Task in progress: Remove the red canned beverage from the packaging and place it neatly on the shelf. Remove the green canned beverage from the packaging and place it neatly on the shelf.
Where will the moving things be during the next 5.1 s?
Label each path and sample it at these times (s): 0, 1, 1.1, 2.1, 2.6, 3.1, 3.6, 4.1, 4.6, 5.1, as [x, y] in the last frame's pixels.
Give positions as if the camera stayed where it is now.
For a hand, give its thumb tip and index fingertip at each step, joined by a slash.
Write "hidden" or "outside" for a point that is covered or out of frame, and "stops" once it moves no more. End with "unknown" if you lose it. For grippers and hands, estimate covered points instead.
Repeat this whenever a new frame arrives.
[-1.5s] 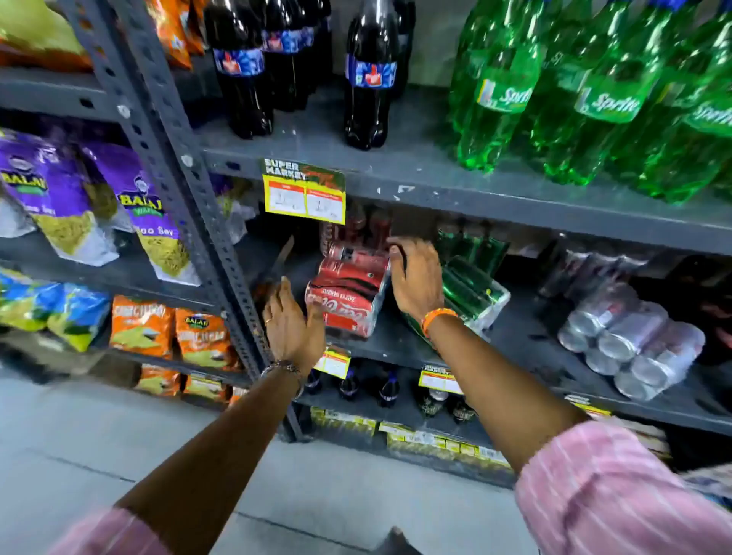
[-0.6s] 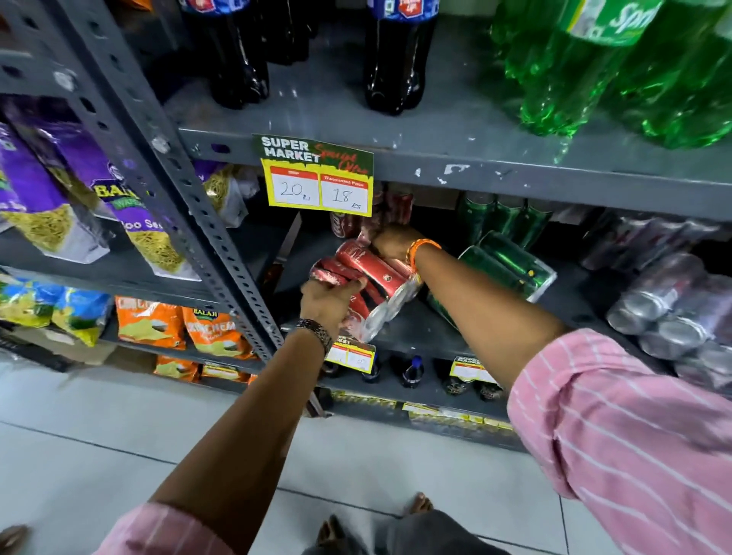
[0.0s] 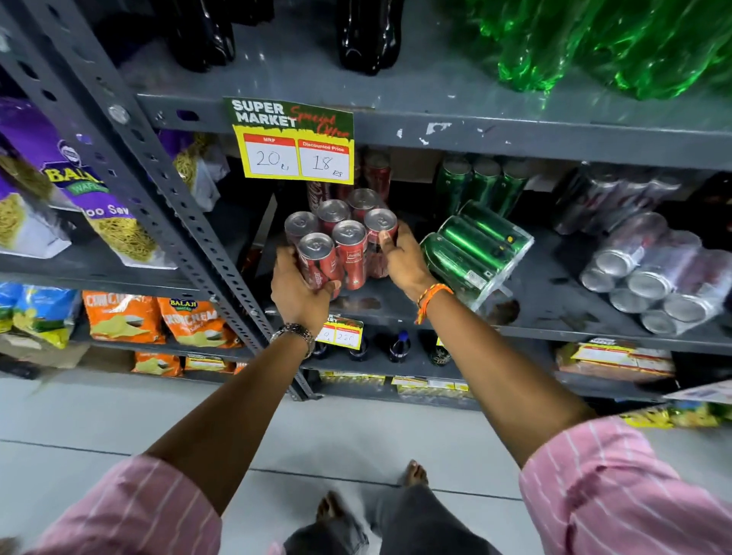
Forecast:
six-pack of red cans: [341, 240] [343, 244] [344, 245] [343, 247] [345, 250] [344, 252] [315, 257] stops
six-pack of green cans: [475, 254] [475, 254] [475, 254] [475, 254] [475, 254] [475, 254] [468, 258] [457, 261] [479, 241] [488, 254]
left hand: [342, 284]/[302, 257] [320, 262]/[314, 248] [329, 267]/[324, 254] [302, 226]/[307, 216] [301, 254]/[292, 243] [319, 248]/[294, 220] [470, 278]/[448, 270] [471, 252]/[438, 259] [484, 264]/[464, 240] [503, 279]/[453, 258]
right hand: [381, 236]/[380, 230] [361, 230]/[361, 206] [358, 225]/[354, 204] [384, 231]/[384, 230] [384, 220]/[376, 225] [425, 207]/[415, 208] [520, 205]/[518, 209] [477, 213]/[479, 220] [526, 225]/[525, 219] [538, 265]/[549, 244]

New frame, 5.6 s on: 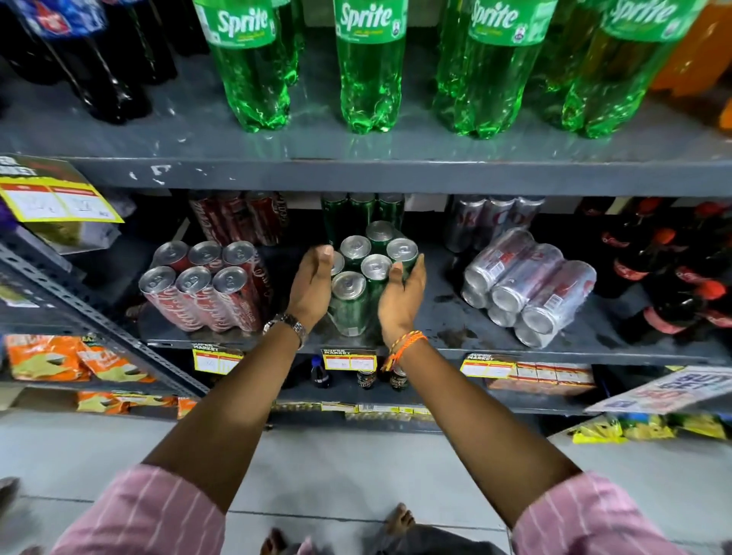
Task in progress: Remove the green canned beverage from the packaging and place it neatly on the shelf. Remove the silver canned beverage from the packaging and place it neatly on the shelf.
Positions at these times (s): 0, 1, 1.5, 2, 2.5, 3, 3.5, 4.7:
six-pack of green cans: [368, 278] [371, 279] [353, 283] [358, 282] [352, 280] stops
six-pack of silver cans: [528, 286] [528, 286] [528, 286] [528, 286] [525, 284] [513, 289] [526, 266] [531, 284]
left hand: [328, 249]/[334, 250] [345, 224]/[348, 233] [316, 282]/[308, 275] [339, 250]/[325, 242] [510, 261]/[491, 242] [523, 249]/[496, 261] [518, 250]/[506, 243] [511, 240]/[506, 234]
right hand: [396, 264]/[418, 257] [389, 279]/[399, 270] [393, 257]/[383, 254] [433, 255]/[434, 241] [591, 283]/[600, 292] [556, 273]/[554, 298] [566, 270]/[591, 267] [532, 316]/[591, 297]

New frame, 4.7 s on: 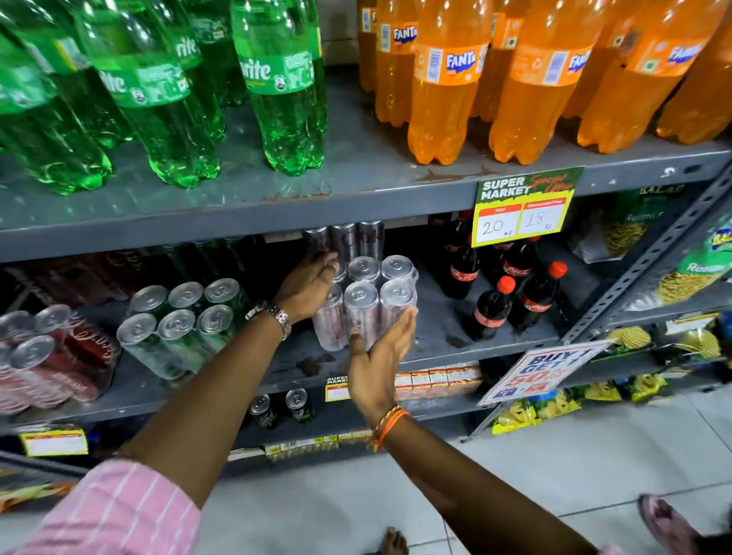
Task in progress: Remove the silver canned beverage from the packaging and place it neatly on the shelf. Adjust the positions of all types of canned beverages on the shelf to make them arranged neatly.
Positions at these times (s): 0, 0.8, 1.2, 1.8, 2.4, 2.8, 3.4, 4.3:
six-pack of silver cans: [365, 302] [361, 302] [369, 303] [355, 303] [360, 311] [360, 313] [354, 314] [354, 314]
left hand: [334, 264]/[337, 257] [380, 244]/[381, 245] [329, 256]/[330, 262] [330, 340]/[311, 313] [338, 340]/[319, 312] [338, 344]/[317, 318] [262, 372]/[247, 341] [169, 371]/[149, 349]
right hand: [354, 335]/[407, 308] [347, 318]/[370, 308] [404, 294]/[408, 282] [397, 313]/[401, 302] [391, 324]/[398, 314] [393, 327]/[398, 315] [361, 342]/[379, 311] [215, 351]/[239, 327]

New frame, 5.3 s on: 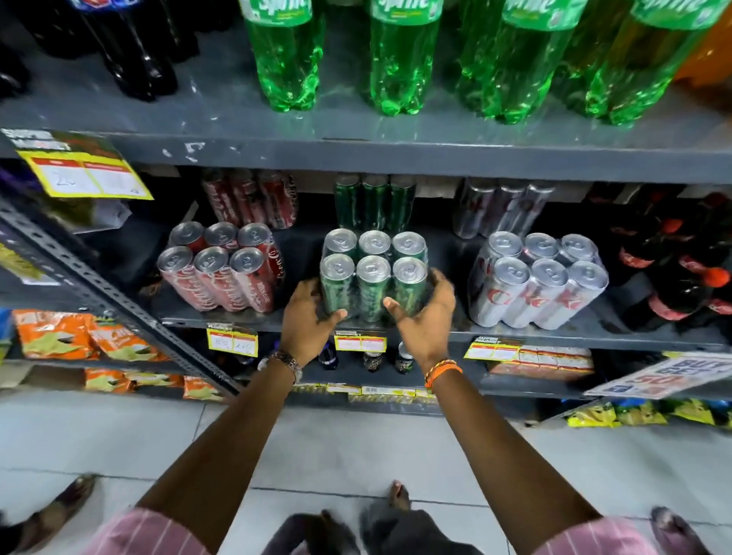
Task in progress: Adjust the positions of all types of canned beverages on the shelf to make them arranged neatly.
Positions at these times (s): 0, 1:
six-pack of red cans: [222, 267] [268, 261]
six-pack of green cans: [374, 275] [392, 278]
left hand: [346, 314]/[325, 288] [211, 294]/[212, 279]
right hand: [390, 303]/[427, 274] [274, 291]/[294, 272]

